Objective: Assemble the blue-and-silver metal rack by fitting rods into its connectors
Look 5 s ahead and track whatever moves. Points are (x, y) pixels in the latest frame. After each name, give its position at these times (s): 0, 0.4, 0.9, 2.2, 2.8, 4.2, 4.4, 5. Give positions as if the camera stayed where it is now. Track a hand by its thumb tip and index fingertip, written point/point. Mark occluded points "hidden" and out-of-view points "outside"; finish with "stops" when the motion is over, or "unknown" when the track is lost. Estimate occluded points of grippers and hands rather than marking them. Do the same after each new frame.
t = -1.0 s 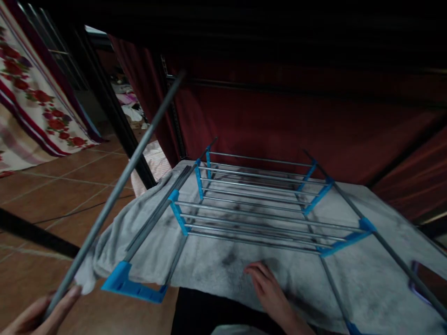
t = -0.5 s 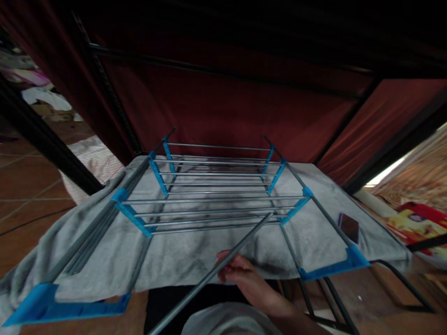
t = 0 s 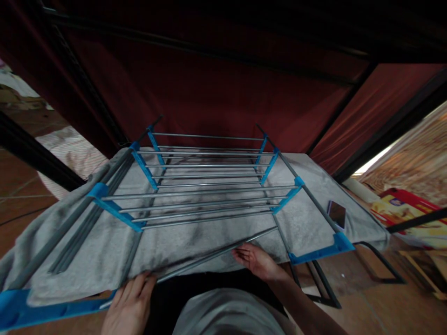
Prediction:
blue-and-silver metal rack: (208, 195) (208, 195) (212, 194) (208, 189) (215, 179) stops
silver metal rod: (199, 262) (203, 241) (213, 231) (213, 231) (211, 235) (202, 246) (208, 250) (213, 252)
left hand: (141, 296)/(156, 278) (148, 269)/(162, 251) (144, 223)/(136, 221) unknown
right hand: (242, 245)/(241, 247) (249, 243)/(244, 242) (278, 205)/(284, 201) (276, 197)/(278, 195) (240, 240)/(237, 232) (235, 252)/(231, 248) (237, 254)/(233, 251) (240, 257)/(235, 254)

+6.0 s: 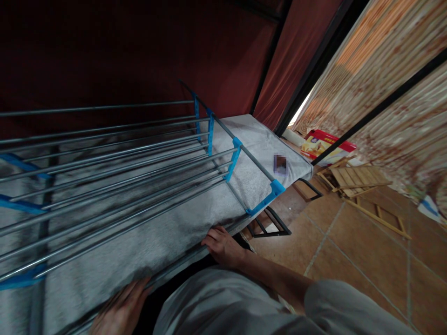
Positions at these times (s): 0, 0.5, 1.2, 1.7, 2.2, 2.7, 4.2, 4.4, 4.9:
blue-and-silver metal rack: (145, 175) (145, 175) (145, 177) (146, 177) (148, 188) (150, 199) (156, 197) stops
silver metal rod: (173, 264) (174, 264) (177, 264) (174, 267) (189, 257) (195, 259) stops
left hand: (141, 298)/(148, 287) (144, 299)/(151, 285) (143, 296)/(152, 279) (146, 293)/(155, 279) (156, 284)/(164, 274) (161, 288)/(167, 273) outside outside outside
right hand: (208, 247)/(202, 246) (208, 247)/(202, 246) (255, 223)/(252, 215) (252, 223)/(250, 216) unknown

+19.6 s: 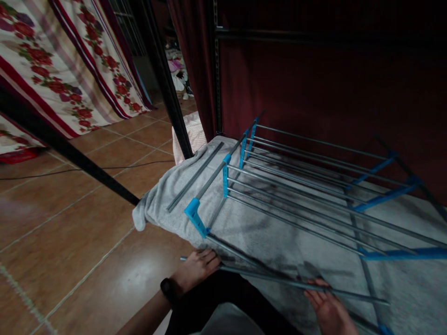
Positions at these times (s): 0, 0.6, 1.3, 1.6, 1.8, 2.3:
silver metal rod: (278, 279) (293, 259) (293, 254) (292, 252) (286, 250) (279, 240)
left hand: (217, 266)/(220, 262) (246, 240)/(247, 241) (247, 232)/(250, 233) (248, 232)/(252, 232) (247, 231)/(252, 231) (243, 226)/(246, 226)
right hand: (328, 293)/(315, 284) (341, 287)/(337, 284) (342, 290)/(337, 275) (339, 289)/(334, 275) (335, 284)/(334, 276) (345, 269)/(346, 270)

